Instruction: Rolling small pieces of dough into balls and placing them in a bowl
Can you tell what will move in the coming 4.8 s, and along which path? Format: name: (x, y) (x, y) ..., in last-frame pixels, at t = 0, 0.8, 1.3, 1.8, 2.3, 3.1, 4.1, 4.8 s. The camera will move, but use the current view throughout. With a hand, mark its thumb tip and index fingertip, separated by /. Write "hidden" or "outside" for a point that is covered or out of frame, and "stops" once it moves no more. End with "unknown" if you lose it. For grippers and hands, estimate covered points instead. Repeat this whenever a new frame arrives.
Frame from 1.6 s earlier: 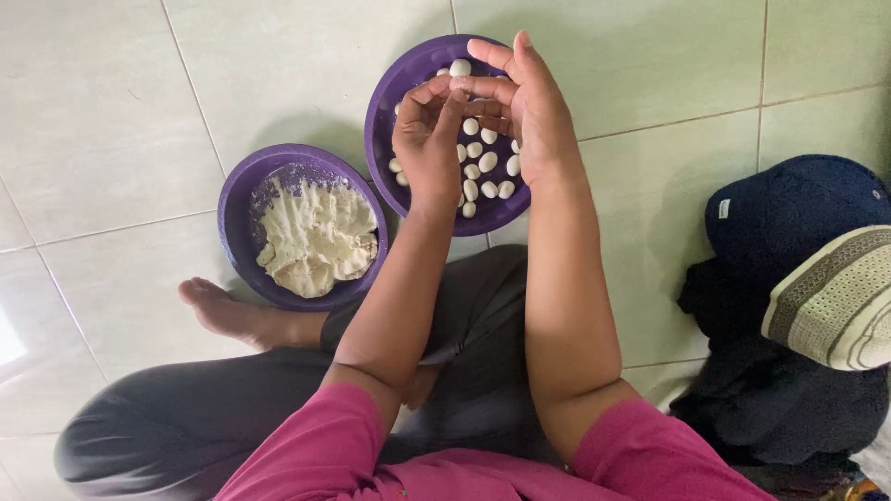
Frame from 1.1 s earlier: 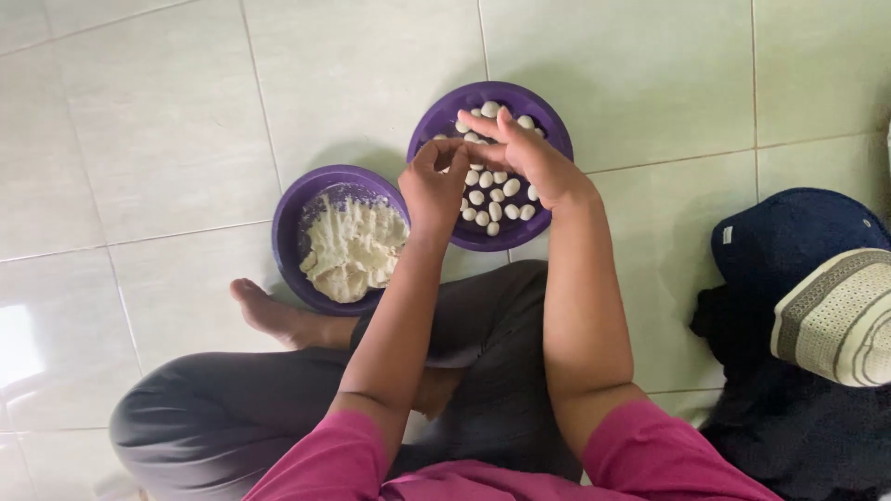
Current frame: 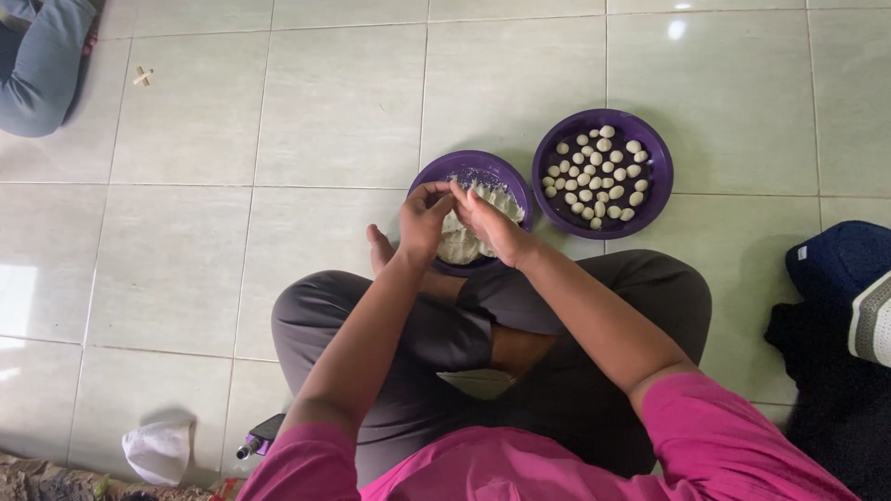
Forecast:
left hand: (454, 199)/(451, 188) (457, 196)/(461, 185) (446, 195)/(440, 186) (455, 201)/(441, 199) (452, 191)/(445, 192) (447, 188)/(446, 187) (458, 182)/(458, 183) (472, 201)/(463, 186)
right hand: (474, 184)/(453, 175) (498, 156)/(453, 163) (478, 176)/(479, 169) (495, 223)/(497, 211) (501, 224)/(498, 213) (498, 229)/(493, 219) (476, 195)/(471, 169) (465, 205)/(468, 172)

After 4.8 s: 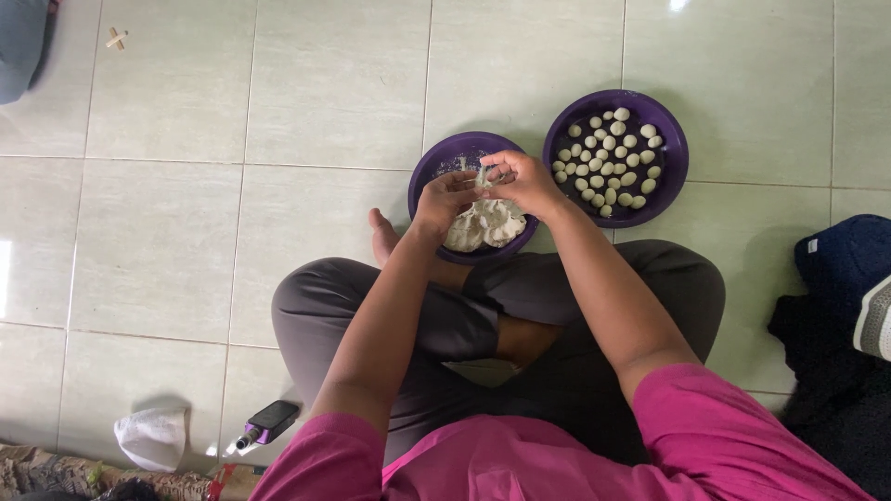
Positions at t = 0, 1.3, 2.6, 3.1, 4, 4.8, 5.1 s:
small piece of white dough: hidden hidden hidden hidden (484, 186) (486, 207) (469, 223)
left hand: (486, 192)/(475, 176) (472, 175)/(464, 166) (468, 166)/(464, 160) (464, 162)/(462, 161) (485, 185)/(477, 172) (490, 212)/(481, 194) (479, 220)/(473, 206)
right hand: (479, 196)/(482, 161) (512, 223)/(514, 206) (509, 219)/(503, 206) (487, 215)/(488, 199) (480, 187)/(482, 174) (492, 224)/(494, 190) (481, 245)/(459, 222)

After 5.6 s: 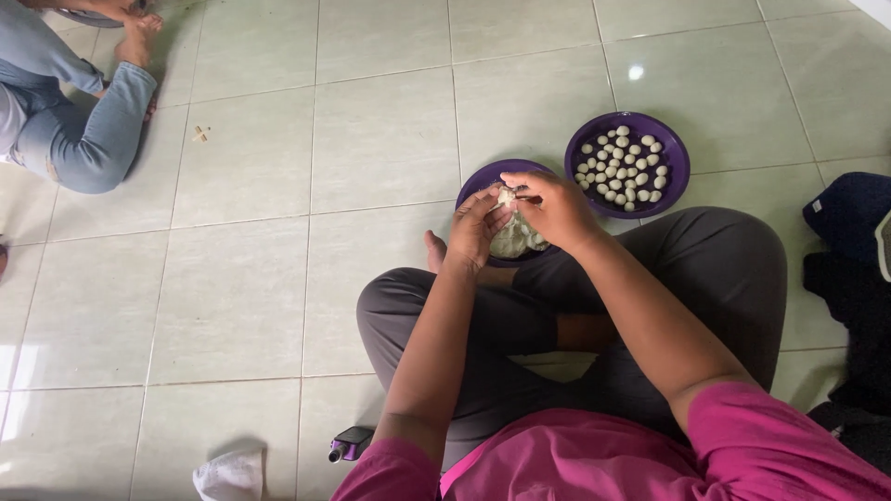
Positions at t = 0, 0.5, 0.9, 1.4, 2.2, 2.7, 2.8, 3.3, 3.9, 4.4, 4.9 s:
small piece of white dough: (505, 198) (507, 191) (511, 198) (513, 199) (515, 197) (513, 196) (514, 197) (498, 218) hidden hidden hidden
left hand: (499, 192)/(500, 188) (506, 192)/(500, 183) (501, 196)/(498, 188) (505, 200)/(502, 192) (506, 197)/(501, 194) (503, 193)/(501, 192) (499, 192)/(498, 195) (450, 187)/(499, 168) (465, 186)/(490, 157) (507, 176)/(510, 150) (532, 182)/(540, 154)
right hand: (518, 200)/(506, 178) (524, 193)/(512, 179) (529, 196)/(512, 182) (529, 196)/(515, 177) (529, 199)/(505, 173) (515, 203)/(506, 176) (517, 204)/(506, 181) (498, 226)/(498, 201) (528, 220)/(500, 160) (558, 237)/(528, 160) (606, 220)/(570, 134)

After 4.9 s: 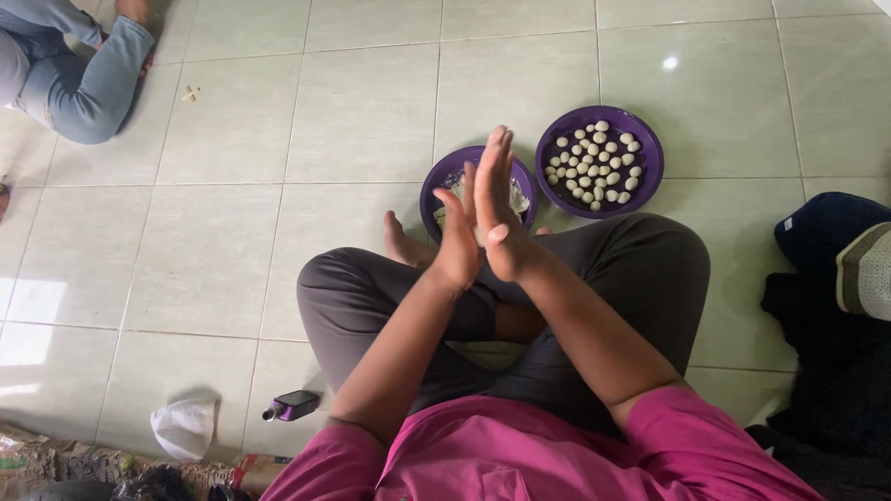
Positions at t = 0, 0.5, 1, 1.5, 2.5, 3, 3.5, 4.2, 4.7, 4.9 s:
left hand: (437, 188)/(470, 157) (444, 186)/(482, 151) (424, 210)/(462, 166) (419, 210)/(452, 165) (481, 224)/(496, 152) (445, 179)/(436, 121) (456, 196)/(453, 148) (415, 185)/(428, 158) (429, 184)/(448, 147) (448, 195)/(467, 156)
right hand: (503, 236)/(486, 140) (506, 234)/(488, 136) (484, 240)/(477, 145) (449, 214)/(459, 149) (547, 164)/(515, 131) (532, 179)/(493, 141) (525, 181)/(505, 139) (469, 218)/(458, 154) (468, 197)/(484, 141) (514, 191)/(519, 131)

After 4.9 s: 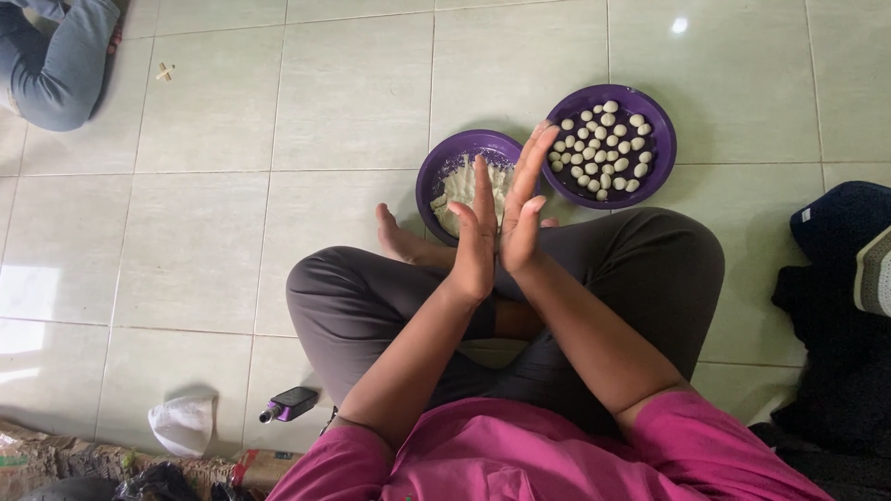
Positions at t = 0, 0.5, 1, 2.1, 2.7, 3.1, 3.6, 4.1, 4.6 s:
small piece of white dough: hidden hidden hidden hidden hidden hidden hidden (526, 229) (488, 234)
left hand: (462, 202)/(480, 154) (481, 213)/(499, 166) (473, 200)/(470, 156) (435, 195)/(460, 145) (459, 175)/(459, 107) (445, 177)/(450, 136) (505, 206)/(503, 151) (498, 232)/(516, 176) (450, 210)/(464, 146)
right hand: (536, 200)/(540, 129) (565, 168)/(570, 111) (539, 183)/(527, 125) (471, 190)/(482, 134) (507, 213)/(473, 147) (549, 213)/(490, 145) (499, 228)/(523, 136) (599, 169)/(599, 105) (557, 182)/(542, 118)

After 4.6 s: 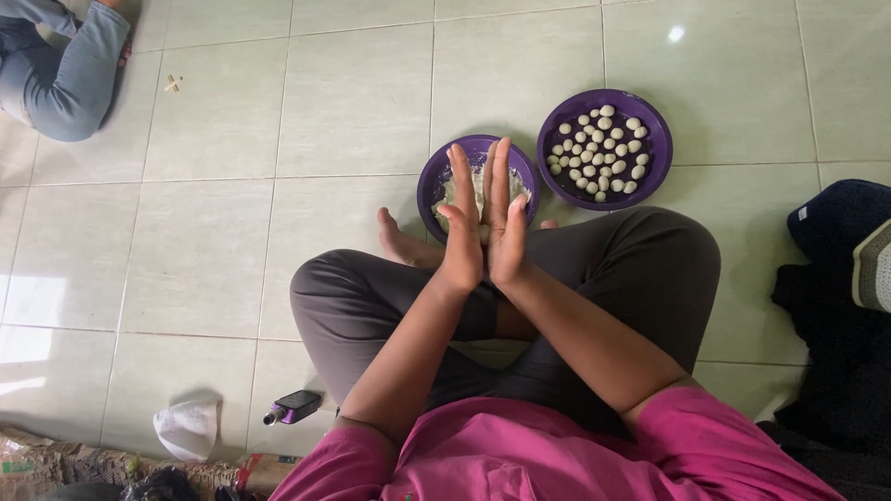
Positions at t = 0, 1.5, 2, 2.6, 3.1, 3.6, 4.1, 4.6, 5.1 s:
small piece of white dough: (484, 234) hidden hidden hidden hidden hidden (510, 228) (492, 235) (476, 241)
left hand: (446, 211)/(459, 146) (474, 212)/(458, 158) (397, 167)/(404, 113) (474, 243)/(486, 172) (470, 220)/(475, 135) (475, 178)/(462, 129) (490, 227)/(500, 153) (451, 203)/(456, 147) (471, 271)/(428, 152)
right hand: (551, 181)/(535, 117) (512, 231)/(486, 140) (476, 231)/(463, 160) (534, 182)/(525, 123) (503, 195)/(480, 150) (519, 198)/(500, 145) (547, 176)/(527, 117) (508, 299)/(508, 173) (512, 186)/(481, 138)

